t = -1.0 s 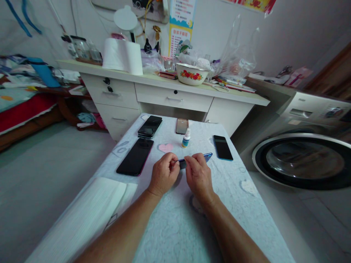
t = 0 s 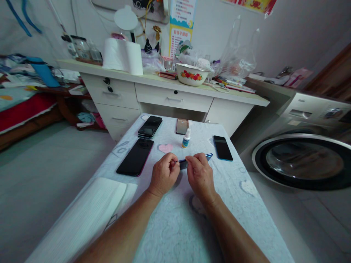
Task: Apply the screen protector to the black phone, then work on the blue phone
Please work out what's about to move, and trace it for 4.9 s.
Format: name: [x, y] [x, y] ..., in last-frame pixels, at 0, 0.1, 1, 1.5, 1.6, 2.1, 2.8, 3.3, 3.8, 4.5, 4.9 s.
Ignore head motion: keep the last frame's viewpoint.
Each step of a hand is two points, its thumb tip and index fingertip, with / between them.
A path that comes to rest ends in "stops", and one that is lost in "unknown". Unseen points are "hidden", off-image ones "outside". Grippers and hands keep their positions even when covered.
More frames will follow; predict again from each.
right hand: [191, 162]/[184, 159] [192, 162]/[185, 159] [187, 164]/[181, 161] [194, 162]/[188, 159] [192, 163]/[186, 160] [183, 166]/[178, 163] [189, 164]/[183, 160] [183, 166]/[177, 164] [187, 164]/[181, 161] [201, 158]/[196, 155] [202, 157]/[197, 155]

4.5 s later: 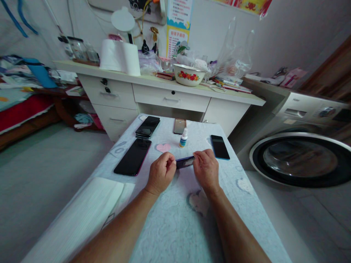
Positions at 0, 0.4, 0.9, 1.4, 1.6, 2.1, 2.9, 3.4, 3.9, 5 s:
right hand: [198, 157]/[192, 154] [199, 156]/[194, 154] [186, 162]/[180, 159] [179, 164]/[173, 162] [182, 163]/[177, 160] [187, 163]/[180, 158] [180, 164]/[174, 163] [186, 163]/[179, 159] [182, 165]/[175, 162] [188, 163]/[182, 159]

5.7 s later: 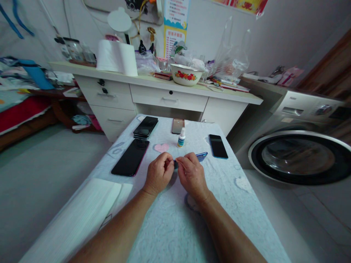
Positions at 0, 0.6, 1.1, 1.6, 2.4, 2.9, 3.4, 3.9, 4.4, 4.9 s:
right hand: [181, 164]/[175, 161] [196, 157]/[191, 155] [201, 155]/[197, 154] [191, 160]/[185, 156] [177, 165]/[171, 163] [186, 162]/[180, 159] [183, 163]/[178, 160] [178, 164]/[172, 163] [180, 163]/[174, 161] [189, 160]/[184, 157]

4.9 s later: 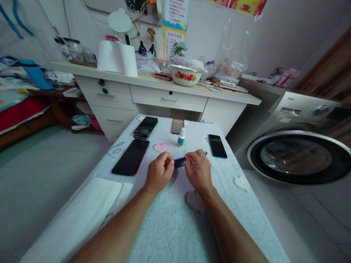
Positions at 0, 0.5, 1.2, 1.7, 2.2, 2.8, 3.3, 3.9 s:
right hand: [189, 159]/[184, 156] [185, 161]/[179, 158] [176, 163]/[171, 163] [183, 161]/[178, 158] [175, 163]/[170, 163] [185, 161]/[180, 157] [178, 162]/[173, 162] [183, 161]/[177, 158]

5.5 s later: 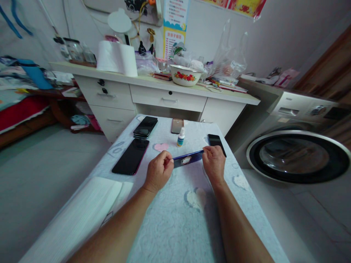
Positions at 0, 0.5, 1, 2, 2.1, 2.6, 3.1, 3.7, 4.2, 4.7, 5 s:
right hand: [206, 151]/[203, 149] [193, 156]/[188, 153] [182, 161]/[176, 157] [184, 161]/[178, 156] [184, 161]/[178, 157] [177, 164]/[171, 161] [177, 164]/[171, 161] [192, 157]/[187, 154] [201, 153]/[197, 151] [205, 151]/[201, 150] [206, 152]/[203, 149]

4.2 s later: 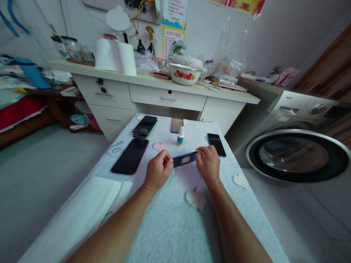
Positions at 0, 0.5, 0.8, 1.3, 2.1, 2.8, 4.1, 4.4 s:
right hand: [200, 152]/[196, 151] [204, 151]/[201, 149] [206, 151]/[202, 149] [207, 150]/[204, 149] [201, 152]/[197, 150] [193, 155]/[189, 152] [192, 156]/[187, 153] [186, 159]/[180, 155]

